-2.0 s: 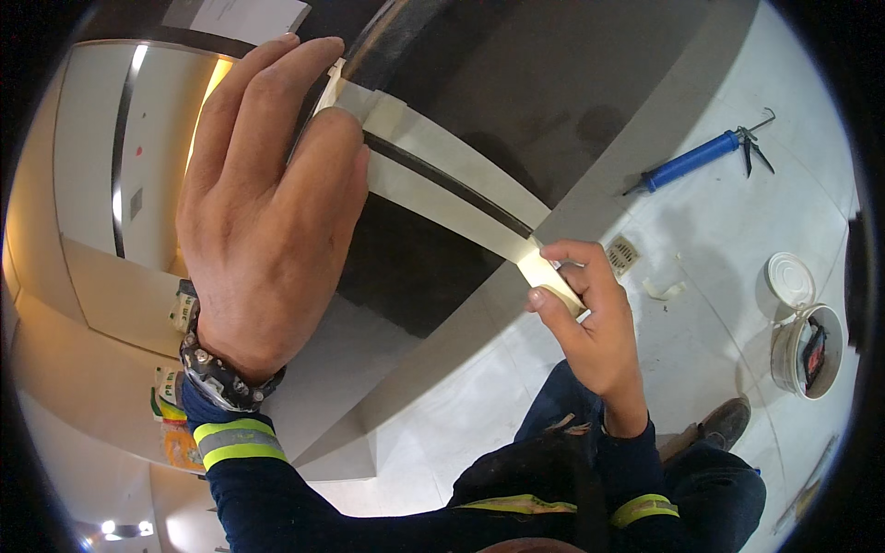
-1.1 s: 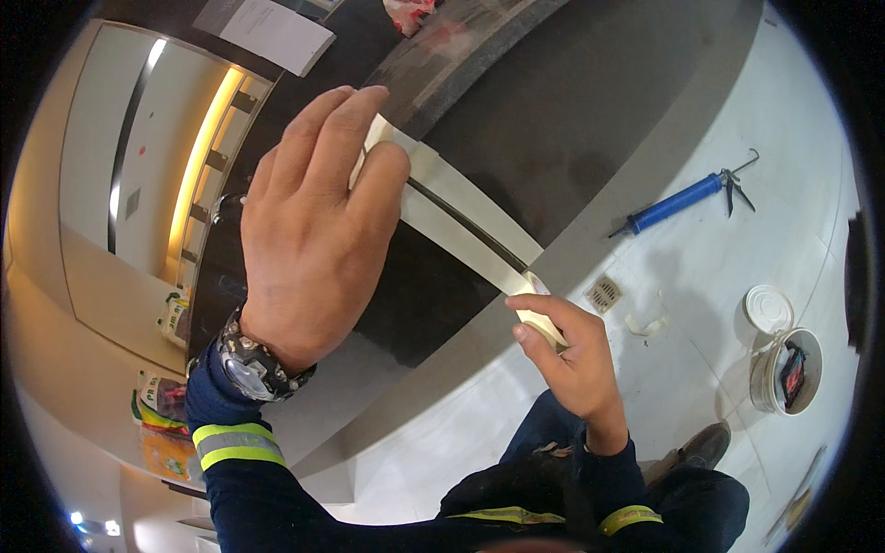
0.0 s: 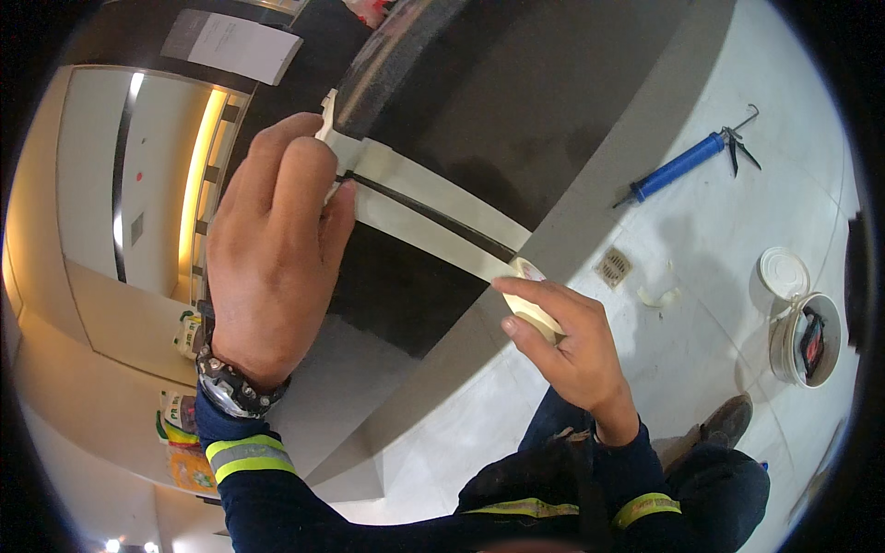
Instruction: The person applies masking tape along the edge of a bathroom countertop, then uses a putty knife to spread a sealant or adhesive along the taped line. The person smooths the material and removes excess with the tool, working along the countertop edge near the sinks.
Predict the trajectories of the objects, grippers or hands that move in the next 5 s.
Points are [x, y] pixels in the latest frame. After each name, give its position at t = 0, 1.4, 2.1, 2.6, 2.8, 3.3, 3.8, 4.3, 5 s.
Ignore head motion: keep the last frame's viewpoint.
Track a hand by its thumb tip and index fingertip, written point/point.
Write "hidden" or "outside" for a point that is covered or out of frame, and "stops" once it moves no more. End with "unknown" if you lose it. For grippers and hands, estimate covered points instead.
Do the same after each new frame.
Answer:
roll of cream masking tape: [532, 303] [514, 297] [508, 295] [508, 296] [508, 296] [509, 297] [512, 299] [509, 297] [506, 294]
left hand: [328, 187]/[318, 174] [331, 187]/[315, 169] [342, 211]/[300, 137] [329, 210]/[321, 202] [337, 219]/[333, 221] [324, 212]/[336, 197] [352, 260]/[367, 237] [472, 321]/[537, 288] [345, 212]/[370, 176]
right hand: [510, 327]/[503, 285] [483, 309]/[494, 261] [477, 308]/[494, 259] [479, 307]/[495, 259] [478, 309]/[496, 259] [477, 311]/[495, 259] [479, 312]/[496, 258] [490, 325]/[496, 266] [477, 312]/[491, 261]

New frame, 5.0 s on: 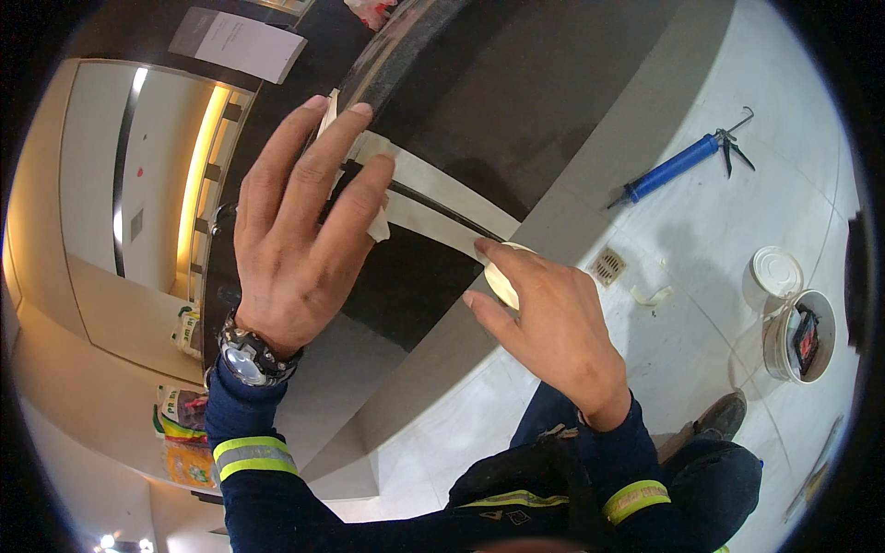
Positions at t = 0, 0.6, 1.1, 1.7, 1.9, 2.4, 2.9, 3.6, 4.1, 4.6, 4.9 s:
roll of cream masking tape: [503, 281] [535, 286] [530, 278] [517, 264] [518, 262] [517, 262] [518, 259] [523, 272] stops
left hand: [354, 198]/[378, 163] [329, 178]/[320, 191] [342, 181]/[330, 194] [342, 176]/[326, 188] [346, 176]/[330, 188] [346, 177]/[329, 189] [337, 176]/[325, 189] [349, 183]/[335, 198] [353, 190]/[336, 202] [360, 184]/[337, 206] [356, 179]/[339, 155]
right hand: [475, 296]/[490, 249] [517, 296]/[511, 259] [515, 275]/[520, 253] [508, 280]/[499, 256] [510, 278]/[500, 254] [505, 279]/[497, 255] [508, 274]/[498, 247] stops

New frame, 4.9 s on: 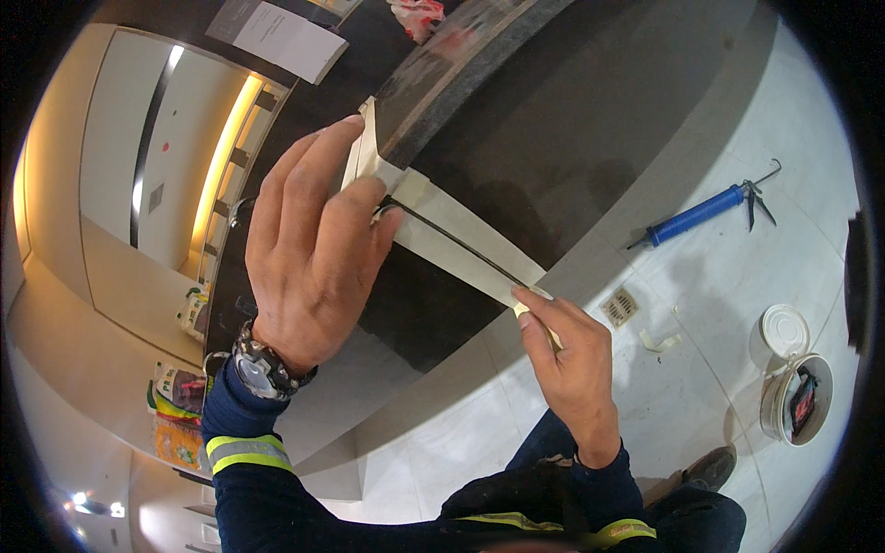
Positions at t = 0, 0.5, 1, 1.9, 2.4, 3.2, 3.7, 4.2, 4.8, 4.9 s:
strip of cream masking tape: [454, 257] [450, 255] [438, 260] [463, 306] [461, 324] [451, 272] [453, 265] stops
left hand: [385, 208]/[372, 185] [375, 206]/[400, 130] [469, 397]/[512, 376] [389, 306]/[407, 292] [401, 327]/[419, 309] [372, 240]/[379, 228] [374, 227]/[377, 217] [384, 225]/[383, 218] stops
right hand: [528, 318]/[524, 291] [527, 320]/[523, 293] [526, 316]/[521, 290] [523, 330]/[520, 307] [523, 320]/[517, 297] [520, 307]/[517, 299] [523, 295]/[524, 298] stops

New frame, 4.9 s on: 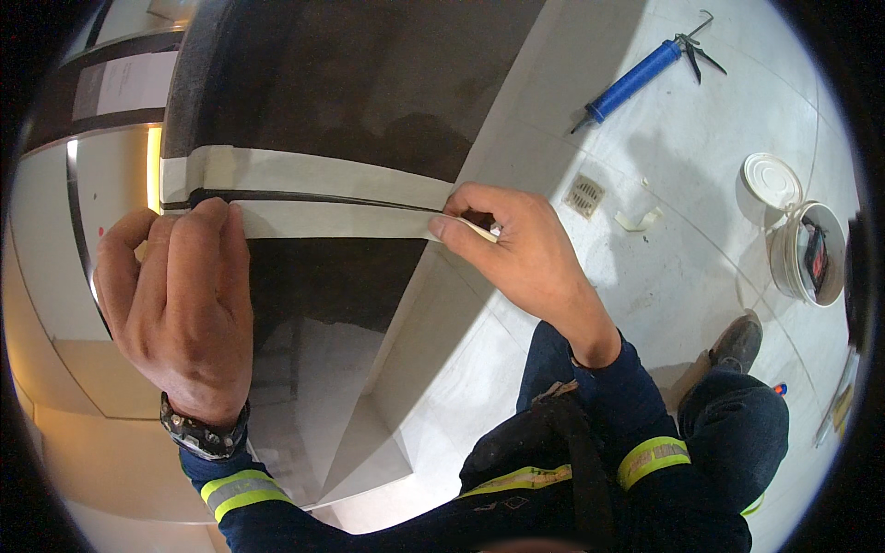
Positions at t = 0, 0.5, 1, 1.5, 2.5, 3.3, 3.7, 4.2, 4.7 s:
roll of cream masking tape: [473, 227] [471, 227] [473, 227] [471, 227] [445, 219] [501, 262] stops
strip of cream masking tape: [335, 220] [334, 220] [335, 219] [333, 221] [310, 214] [285, 210] [276, 216] [272, 217] [245, 210]
left hand: [226, 215]/[218, 214] [231, 214]/[217, 213] [228, 213]/[217, 210] [224, 214]/[213, 210] [238, 232]/[229, 207] [241, 224]/[228, 193] [245, 236]/[230, 191] [170, 241]/[129, 207] [206, 264]/[147, 144]
right hand: [442, 223]/[452, 227] [435, 224]/[450, 227] [435, 225]/[451, 227] [430, 229]/[444, 230] [393, 253]/[379, 221] [349, 258]/[298, 209] [342, 263]/[287, 209] [330, 258]/[265, 204] [307, 262]/[240, 209]

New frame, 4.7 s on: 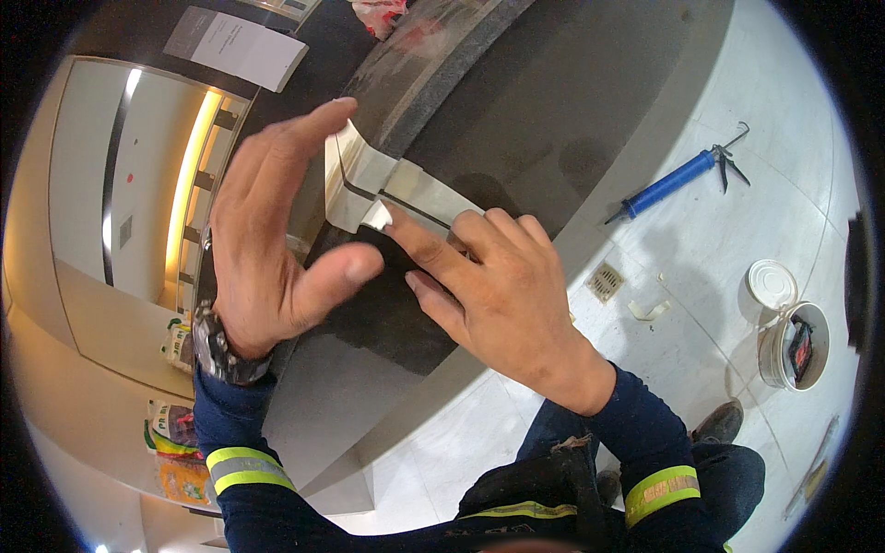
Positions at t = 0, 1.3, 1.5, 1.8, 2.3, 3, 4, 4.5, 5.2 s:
roll of cream masking tape: [577, 316] [577, 316] [577, 316] [577, 316] [548, 313] [550, 297] [538, 281] [537, 279] [559, 265]
strip of cream masking tape: [386, 218] [458, 246] stops
left hand: [390, 253]/[339, 119] [361, 192]/[327, 173] [361, 193]/[326, 180] [366, 195]/[334, 183] [398, 208]/[334, 176] [373, 206]/[321, 150] [505, 284]/[524, 230] [508, 272]/[528, 225] [518, 267]/[546, 224]
right hand: [421, 281]/[391, 217] [487, 347]/[520, 267] [486, 350]/[525, 273] [474, 349]/[527, 271] [551, 285]/[571, 244] [520, 291]/[531, 257] [521, 280]/[518, 254] [515, 280]/[509, 271] [522, 296]/[521, 283]

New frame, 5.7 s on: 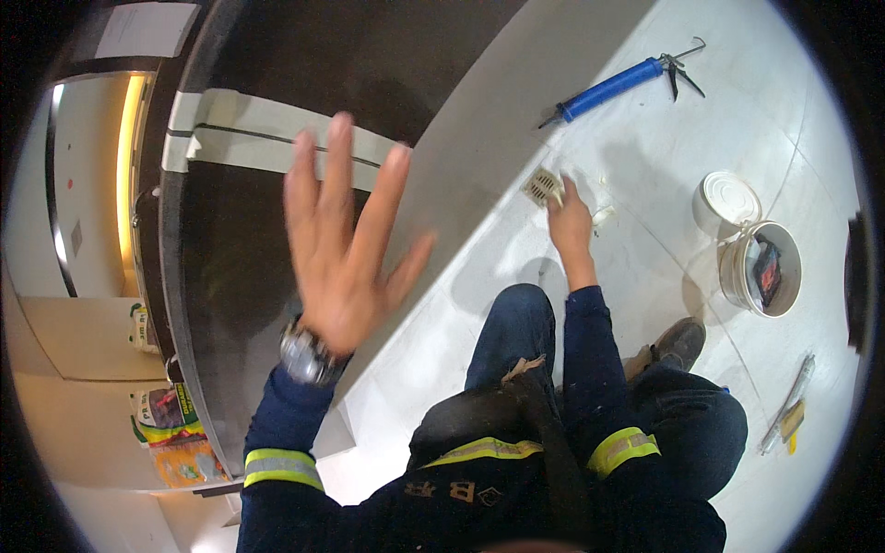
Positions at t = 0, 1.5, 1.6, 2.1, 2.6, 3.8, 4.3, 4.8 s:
roll of cream masking tape: [556, 198] [563, 249] [563, 249] [563, 249] [563, 249] hidden hidden hidden
left hand: [410, 227]/[403, 152] [227, 152]/[189, 114] [222, 144]/[190, 113] [243, 198]/[181, 108] [205, 106]/[225, 47] [281, 36]/[265, 52] [281, 52]/[269, 42] [239, 216]/[259, 65]
right hand: [552, 198]/[564, 174] [379, 214]/[408, 149] [418, 194]/[464, 130] [279, 198]/[253, 95] [290, 184]/[284, 65] [259, 61]/[267, 12] [282, 33]/outside [276, 4]/outside

